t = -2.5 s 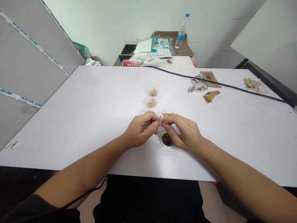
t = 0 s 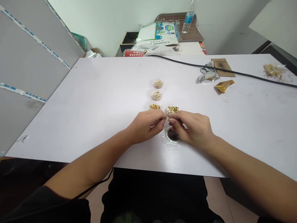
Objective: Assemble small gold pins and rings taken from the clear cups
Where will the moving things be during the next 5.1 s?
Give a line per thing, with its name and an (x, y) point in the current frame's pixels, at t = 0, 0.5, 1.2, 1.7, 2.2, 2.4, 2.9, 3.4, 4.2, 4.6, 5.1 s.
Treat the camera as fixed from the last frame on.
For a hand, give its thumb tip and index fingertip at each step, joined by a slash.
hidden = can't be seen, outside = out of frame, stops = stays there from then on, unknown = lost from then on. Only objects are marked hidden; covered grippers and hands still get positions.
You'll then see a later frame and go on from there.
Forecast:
small gold pin: (168, 119) (168, 120) (169, 121) (169, 120) hidden hidden hidden (171, 118) (176, 121) stops
left hand: (162, 120)/(163, 125) (162, 121)/(163, 126) (168, 123)/(164, 127) (163, 122)/(162, 127) (165, 121)/(164, 128) (165, 121)/(164, 128) (165, 119)/(164, 125) (167, 122)/(166, 126) (176, 123)/(170, 132) stops
right hand: (171, 119)/(171, 124) (171, 119)/(172, 125) (171, 119)/(175, 130) (171, 118)/(172, 125) (171, 118)/(170, 125) (171, 118)/(170, 125) (169, 117)/(170, 123) (172, 116)/(176, 130) (184, 108)/(182, 136) (183, 109)/(181, 135) (182, 110)/(179, 134)

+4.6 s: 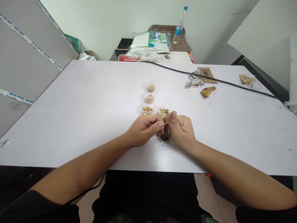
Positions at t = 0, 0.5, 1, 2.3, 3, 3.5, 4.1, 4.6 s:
left hand: (166, 123)/(159, 133) (166, 122)/(160, 132) (165, 123)/(159, 130) (162, 122)/(160, 128) (158, 122)/(158, 126) (156, 125)/(153, 131) (158, 124)/(154, 131) (158, 124)/(153, 131)
right hand: (171, 111)/(170, 135) (170, 112)/(168, 134) (167, 112)/(172, 132) (167, 115)/(165, 130) (168, 119)/(167, 130) (163, 125)/(169, 132) stops

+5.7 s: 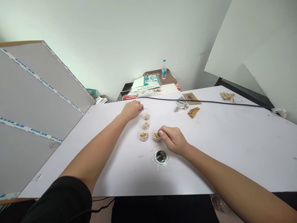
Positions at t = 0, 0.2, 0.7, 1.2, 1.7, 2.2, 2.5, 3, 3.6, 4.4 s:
small gold pin: hidden hidden hidden hidden hidden hidden hidden (140, 135) (142, 138) (144, 140)
left hand: (142, 109)/(142, 110) (143, 108)/(142, 107) (155, 131)/(157, 133) (150, 128)/(150, 128) (142, 135)/(144, 135) (141, 133)/(144, 135) (144, 131)/(144, 132) (138, 132)/(135, 136) (143, 138)/(138, 143) (143, 140)/(143, 141)
right hand: (160, 132)/(162, 138) (160, 130)/(163, 137) (169, 120)/(162, 129) (162, 125)/(161, 131) (161, 139)/(158, 136) (162, 133)/(159, 134) (159, 132)/(158, 131) (155, 129)/(158, 129) (151, 129)/(153, 133) (147, 137)/(151, 140)

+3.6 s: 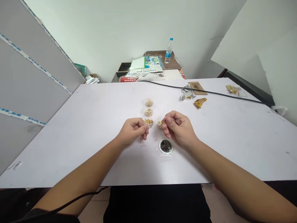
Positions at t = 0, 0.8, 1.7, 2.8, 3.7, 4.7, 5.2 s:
small gold pin: (148, 127) (151, 129) (154, 131) (153, 133) (154, 132) (151, 129) (152, 131)
left hand: (149, 127)/(143, 132) (152, 129)/(150, 130) (154, 131)/(154, 131) (154, 131)/(148, 136) (154, 132)/(148, 136) (154, 127)/(150, 133) (154, 132)/(152, 133)
right hand: (166, 118)/(165, 122) (158, 126)/(160, 130) (156, 131)/(157, 132) (153, 136)/(156, 137) (151, 134)/(157, 139) (151, 130)/(151, 131) (153, 129)/(153, 131)

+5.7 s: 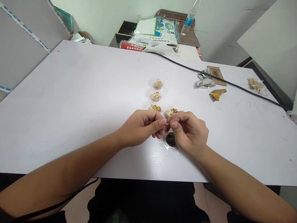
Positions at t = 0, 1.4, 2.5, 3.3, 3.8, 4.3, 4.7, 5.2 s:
small gold pin: (168, 124) (169, 126) (167, 124) (166, 122) (165, 120) (160, 114) (162, 118) (163, 119)
left hand: (172, 122)/(163, 131) (176, 123)/(164, 134) (167, 122)/(159, 130) (167, 125)/(163, 133) (164, 120)/(160, 127) (161, 113)/(153, 118) (163, 117)/(155, 122) (164, 119)/(157, 125)
right hand: (171, 122)/(173, 126) (173, 116)/(172, 132) (168, 115)/(172, 131) (166, 114)/(168, 131) (170, 113)/(169, 127) (169, 119)/(169, 119) (167, 122)/(167, 124) (166, 123)/(169, 124)

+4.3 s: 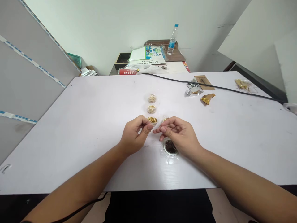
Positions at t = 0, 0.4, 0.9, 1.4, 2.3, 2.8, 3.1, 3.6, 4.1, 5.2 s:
small gold pin: (154, 125) (155, 128) (156, 128) (156, 127) (158, 130) (158, 130) (159, 130) (158, 131) (158, 129) (160, 131)
left hand: (153, 124)/(149, 129) (155, 127)/(150, 132) (157, 129)/(153, 134) (155, 127)/(151, 133) (158, 129)/(155, 133) (157, 129)/(156, 130) (158, 129)/(156, 131) (158, 129)/(155, 133) (158, 129)/(153, 134) (159, 131)/(155, 137)
right hand: (159, 128)/(162, 128) (158, 131)/(160, 132) (158, 131)/(162, 132) (160, 130)/(166, 132) (158, 131)/(162, 130) (159, 132)/(160, 130) (160, 131)/(160, 131) (158, 129)/(160, 130) (160, 125)/(161, 134) (161, 125)/(164, 135)

